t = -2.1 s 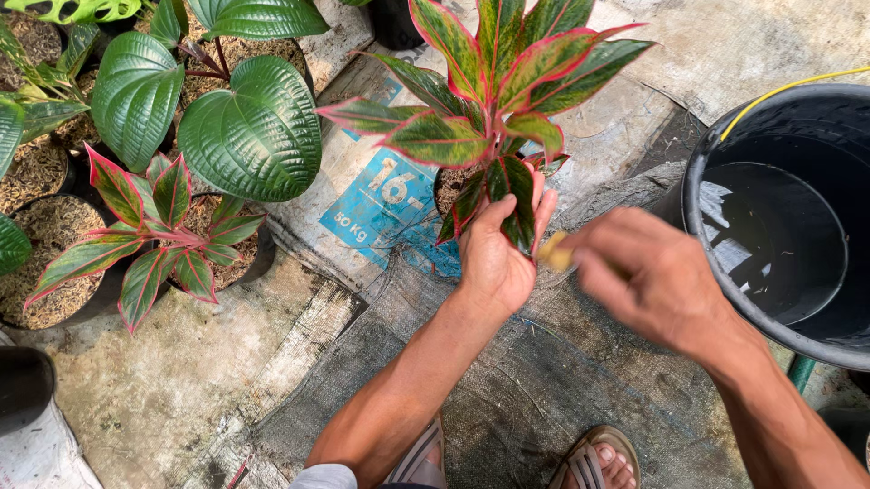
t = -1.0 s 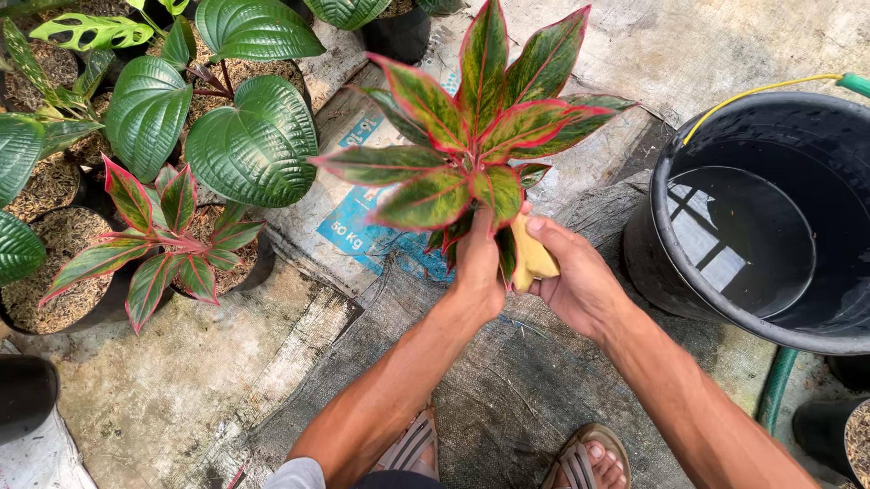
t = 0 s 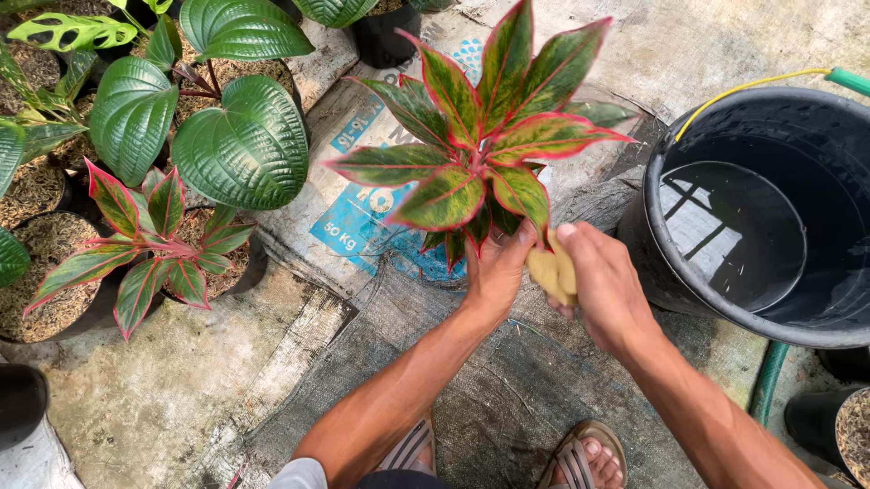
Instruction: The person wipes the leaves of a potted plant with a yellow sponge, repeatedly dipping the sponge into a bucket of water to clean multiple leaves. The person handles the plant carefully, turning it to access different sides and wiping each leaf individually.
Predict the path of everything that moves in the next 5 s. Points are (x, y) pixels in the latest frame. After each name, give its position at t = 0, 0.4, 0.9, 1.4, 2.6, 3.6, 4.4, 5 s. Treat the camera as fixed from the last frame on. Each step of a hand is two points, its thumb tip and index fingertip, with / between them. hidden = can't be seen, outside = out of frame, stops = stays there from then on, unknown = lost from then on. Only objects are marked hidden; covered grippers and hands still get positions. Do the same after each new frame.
yellow sponge: (552, 269) (634, 284) (619, 195) (525, 191) (444, 283) (510, 272) (488, 250) (458, 237)
potted plant with red-edged green leaves: (480, 166) (497, 154) (497, 154) (494, 157) (474, 193) (471, 186) (480, 174) (484, 165)
left hand: (536, 218)/(535, 210) (522, 266)/(528, 253) (481, 103)/(501, 147) (470, 219)/(496, 178) (451, 231)/(491, 216) (451, 237)/(460, 214) (465, 249)/(464, 205) (439, 232)/(463, 195)
right hand: (566, 231)/(546, 250) (655, 256)/(637, 256) (639, 158)/(621, 165) (518, 204)/(521, 165) (453, 316)/(443, 286) (508, 251)/(509, 268) (485, 219)/(479, 218) (464, 251)/(466, 217)

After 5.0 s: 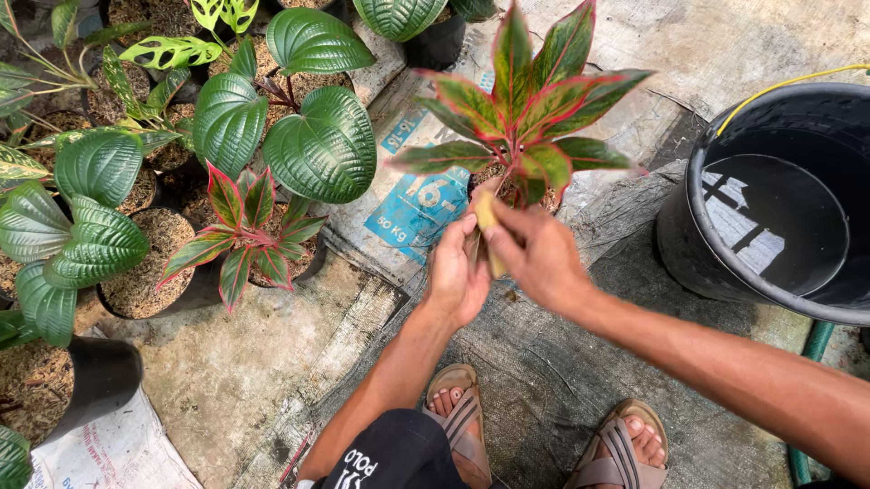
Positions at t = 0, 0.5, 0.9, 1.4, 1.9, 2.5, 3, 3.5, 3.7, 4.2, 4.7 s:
yellow sponge: (488, 224) (477, 301) (484, 328) (549, 317) (535, 260) hidden hidden (662, 188) (704, 159) (648, 295) (574, 271)
potted plant with red-edged green leaves: (514, 156) (511, 161) (527, 148) (527, 148) (525, 152) (499, 198) (488, 174) (483, 165) (496, 172) (507, 190) (509, 192)
left hand: (471, 218)/(493, 184) (453, 212)/(475, 188) (485, 154)/(480, 142) (463, 151)/(467, 145) (465, 143)/(476, 158) (461, 241)/(461, 228) (463, 250)/(451, 241) (497, 174)/(531, 172) (556, 201)/(566, 196) (561, 245)/(544, 212) (549, 241)/(522, 205)
right hand: (494, 237)/(496, 206) (486, 302)/(480, 293) (491, 326)/(483, 322) (551, 296)/(550, 300) (545, 240)/(553, 219) (550, 191)/(535, 187) (548, 193)/(538, 181) (684, 176)/(665, 177) (740, 155)/(691, 144) (683, 282)/(635, 272) (606, 284)/(570, 250)

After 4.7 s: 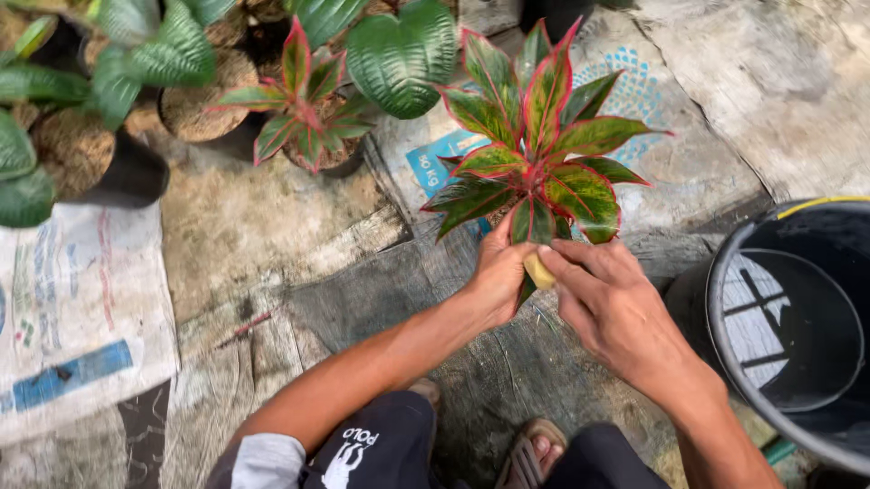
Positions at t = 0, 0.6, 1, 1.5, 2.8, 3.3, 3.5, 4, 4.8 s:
yellow sponge: (538, 269) (503, 217) (493, 230) (470, 296) hidden (536, 220) (519, 242) (473, 288) (667, 224)
potted plant with red-edged green leaves: (530, 177) (520, 174) (515, 175) (520, 179) (533, 179) (529, 176) (526, 192) (518, 177) (531, 158)
left hand: (541, 241)/(537, 196) (517, 267)/(532, 217) (463, 205)/(527, 199) (487, 212)/(525, 206) (540, 256)/(502, 203) (532, 251)/(518, 196) (496, 228)/(533, 212) (448, 222)/(507, 197) (461, 126)/(498, 160)
right hand: (561, 296)/(544, 248) (514, 228)/(508, 200) (510, 252)/(500, 222) (490, 328)/(477, 291) (562, 228)/(552, 214) (545, 240)/(547, 222) (527, 256)/(529, 233) (483, 311)/(487, 288) (709, 205)/(697, 196)

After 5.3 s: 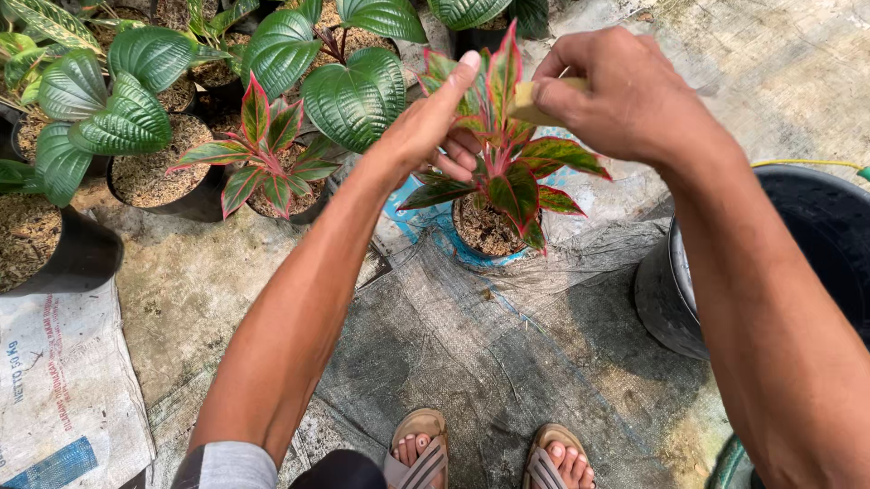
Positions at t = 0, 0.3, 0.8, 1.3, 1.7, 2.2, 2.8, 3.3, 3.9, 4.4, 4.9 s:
yellow sponge: (536, 102) (551, 137) (491, 178) (475, 198) (457, 268) (508, 234) (507, 222) (570, 143) (638, 91) (647, 122) (518, 179)
potted plant with red-edged green leaves: (499, 166) (506, 168) (497, 168) (489, 177) (490, 181) (485, 176) (484, 164) (487, 159) (498, 155) (500, 160) (481, 165)
left hand: (465, 63)/(485, 129) (484, 147)/(500, 142) (466, 214)/(490, 198) (428, 190)/(497, 189) (472, 207)/(490, 189) (460, 182)/(478, 184) (474, 185)/(476, 220) (456, 182)/(465, 188) (555, 173)/(576, 202) (563, 175)/(568, 168) (533, 209)/(521, 172)
right hand: (549, 95)/(548, 85) (551, 135)/(560, 128) (496, 181)/(508, 176) (476, 217)/(496, 218) (472, 273)/(470, 262) (502, 196)/(506, 191) (505, 188)/(513, 174) (592, 106)/(592, 91) (668, 54)/(648, 48) (670, 90)/(652, 83) (520, 190)/(510, 170)

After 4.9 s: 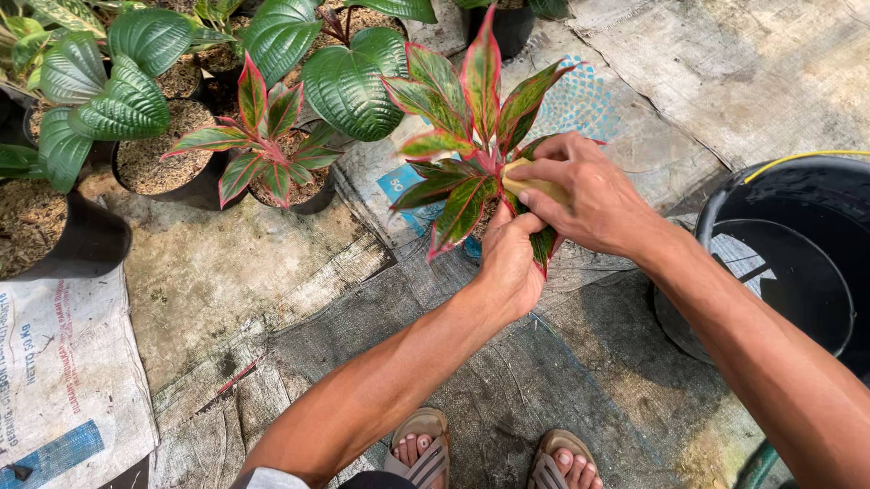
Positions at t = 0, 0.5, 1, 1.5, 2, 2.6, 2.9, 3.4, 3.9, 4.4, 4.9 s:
yellow sponge: (527, 183) (616, 141) (693, 164) (772, 187) (530, 181) (599, 209) (566, 208) (570, 252) (654, 128) (601, 150) (611, 202)
potted plant with red-edged green leaves: (489, 166) (501, 166) (508, 158) (506, 164) (499, 162) (508, 165) (494, 169) (499, 169) (503, 165) (498, 159) (515, 160)
left hand: (543, 215)/(532, 174) (540, 237)/(543, 201) (534, 229)/(530, 173) (543, 232)/(552, 210) (535, 223)/(531, 194) (521, 185)/(536, 179) (541, 196)/(527, 193) (533, 192)/(539, 187) (556, 224)/(569, 241) (588, 213)/(611, 207) (534, 174)/(556, 180)
right hand: (530, 196)/(520, 174) (627, 150)/(615, 129) (728, 281)/(729, 259) (736, 203)/(730, 194) (518, 183)/(527, 170) (593, 180)/(584, 190) (554, 177)/(538, 189) (570, 212)/(554, 233) (626, 79)/(640, 53) (583, 121)/(586, 99) (587, 169)/(586, 122)

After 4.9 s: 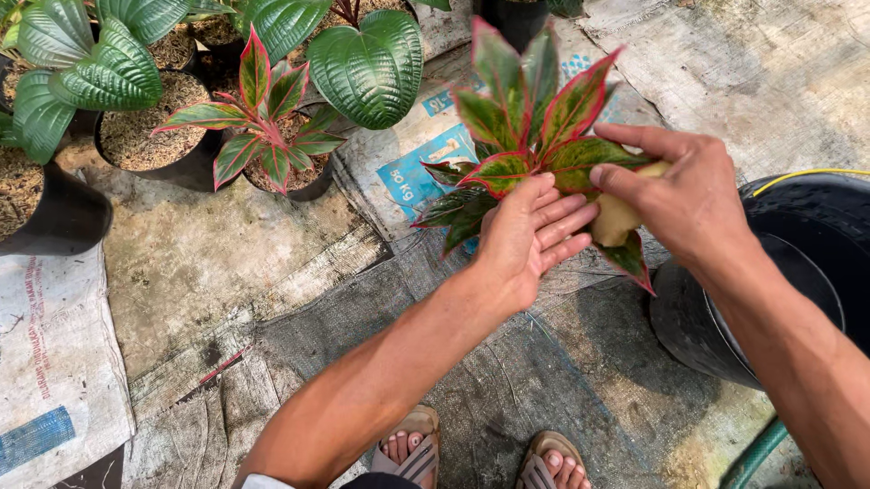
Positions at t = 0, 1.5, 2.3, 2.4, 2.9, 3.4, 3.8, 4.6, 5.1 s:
yellow sponge: (623, 211) (533, 189) (621, 164) (582, 178) (579, 213) (606, 200) (727, 61) (696, 52) (537, 87)
potted plant with red-edged green leaves: (527, 163) (514, 175) (514, 181) (515, 185) (508, 192) (505, 179) (524, 166) (531, 182) (524, 173)
left hand: (546, 178)/(565, 185) (544, 226)/(541, 187) (533, 197)/(535, 188) (533, 193)/(541, 194) (550, 184)/(549, 209) (542, 175)/(552, 214) (509, 59)/(524, 57) (549, 89)/(544, 70) (534, 40)/(531, 59)
right hand: (600, 177)/(602, 129) (534, 196)/(528, 178) (617, 143)/(614, 139) (590, 150)/(587, 149) (570, 167)/(561, 168) (611, 149)/(588, 164) (762, 28)/(702, 15) (674, 36)/(677, 4) (562, 109)/(544, 87)

